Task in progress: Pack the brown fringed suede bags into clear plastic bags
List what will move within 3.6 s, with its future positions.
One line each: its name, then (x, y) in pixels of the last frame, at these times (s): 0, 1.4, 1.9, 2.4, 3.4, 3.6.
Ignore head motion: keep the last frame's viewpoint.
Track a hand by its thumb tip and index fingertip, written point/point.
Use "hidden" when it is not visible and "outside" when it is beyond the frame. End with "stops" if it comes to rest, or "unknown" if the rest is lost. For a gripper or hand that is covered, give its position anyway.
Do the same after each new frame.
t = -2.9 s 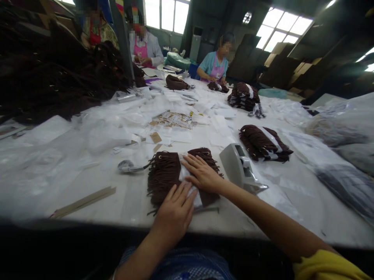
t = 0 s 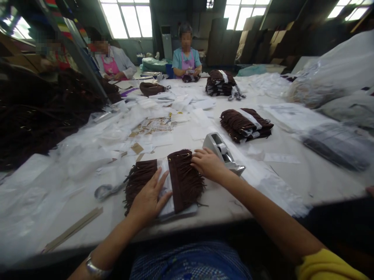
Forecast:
brown fringed suede bag with white wrapping: (165, 184) (145, 190) (145, 191) (149, 190) (155, 205) (150, 200)
left hand: (169, 193)/(167, 172) (170, 192)/(169, 176) (170, 192)/(169, 176) (170, 193)/(169, 176) (172, 218)/(181, 202) (155, 220)/(169, 207)
right hand: (192, 165)/(192, 165) (206, 169)/(206, 173) unknown

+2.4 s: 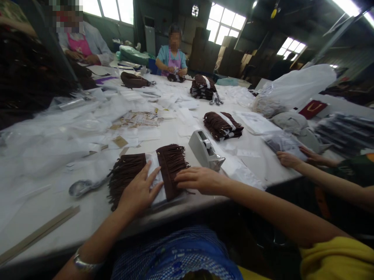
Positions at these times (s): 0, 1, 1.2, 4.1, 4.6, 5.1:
brown fringed suede bag with white wrapping: (150, 176) (158, 185) (152, 182) hidden hidden (234, 105)
left hand: (161, 183)/(159, 168) (165, 205)/(172, 190) (147, 210)/(162, 196) outside unknown
right hand: (193, 178)/(183, 182) (164, 153)/(159, 150) (157, 154)/(161, 152) unknown

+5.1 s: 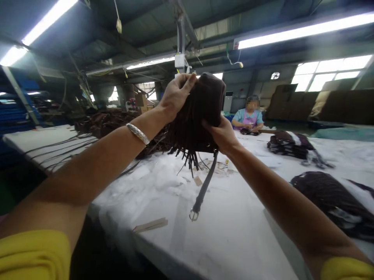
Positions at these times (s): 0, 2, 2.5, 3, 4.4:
brown fringed suede bag with long buckled strap: (199, 115) hidden (240, 177) (238, 174) (245, 175)
right hand: (199, 122)/(203, 110) (209, 163)/(205, 157) (228, 233)/(214, 222) (200, 251)/(189, 231) (199, 227)/(198, 236)

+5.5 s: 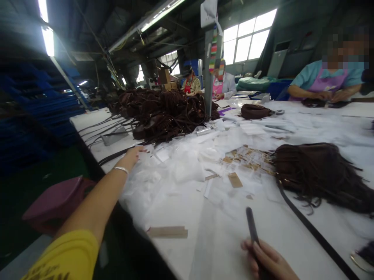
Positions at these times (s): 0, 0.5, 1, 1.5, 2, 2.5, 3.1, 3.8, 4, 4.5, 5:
brown fringed suede bag with long buckled strap: (318, 173) (332, 176) (347, 179) (365, 184) outside outside outside outside outside outside outside

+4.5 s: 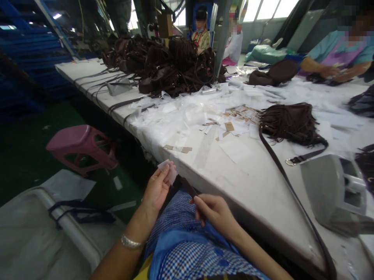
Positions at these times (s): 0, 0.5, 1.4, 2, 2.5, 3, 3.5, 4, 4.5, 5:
brown fringed suede bag with long buckled strap: (290, 124) (299, 124) (302, 124) (304, 122) (305, 123) (310, 127) (311, 128) (328, 124) (330, 124) (338, 125)
long narrow clear plastic sleeve: (168, 171) (172, 169) (178, 167) (198, 189) (107, 179) (157, 187) (172, 192) (190, 180) (168, 177) (183, 194)
left hand: (169, 167)/(168, 163) (176, 165)/(174, 163) (184, 170)/(182, 165) (180, 158)/(193, 161) (44, 140)/(38, 129) (113, 194)/(114, 181) (175, 193)/(168, 200) (197, 184)/(191, 191) (171, 180)/(166, 187) (201, 188)/(193, 199)
right hand: (195, 197)/(189, 204) (194, 201)/(195, 219) (206, 208)/(206, 178) (217, 222)/(216, 237) (223, 228)/(224, 241) (203, 204)/(207, 210) (225, 196)/(216, 194) (218, 192)/(206, 187) (225, 213)/(214, 177) (215, 191)/(211, 191)

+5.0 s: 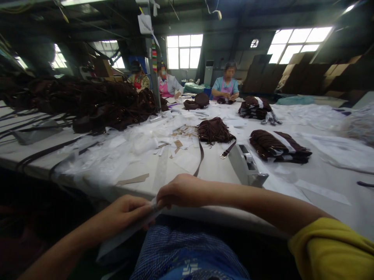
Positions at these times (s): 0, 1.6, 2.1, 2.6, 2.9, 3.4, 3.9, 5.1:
brown fringed suede bag with long buckled strap: (214, 131) (205, 126) (207, 136) (205, 142) stops
long narrow clear plastic sleeve: (136, 224) (148, 198) (135, 201) (151, 192) (157, 181) (162, 178) (165, 179) (167, 187)
left hand: (153, 208)/(151, 225) (155, 189)/(153, 206) (146, 191)/(143, 205) (163, 180)/(158, 193) (174, 171)/(169, 180) (178, 168)/(173, 178) (184, 166)/(178, 175) (166, 183)/(163, 195)
right hand: (165, 204)/(163, 206) (167, 186)/(166, 188) (178, 177)/(175, 181) (181, 176)/(176, 176) (185, 174)/(174, 165) (189, 167)/(176, 162) (189, 167)/(178, 163) (188, 168)/(184, 166)

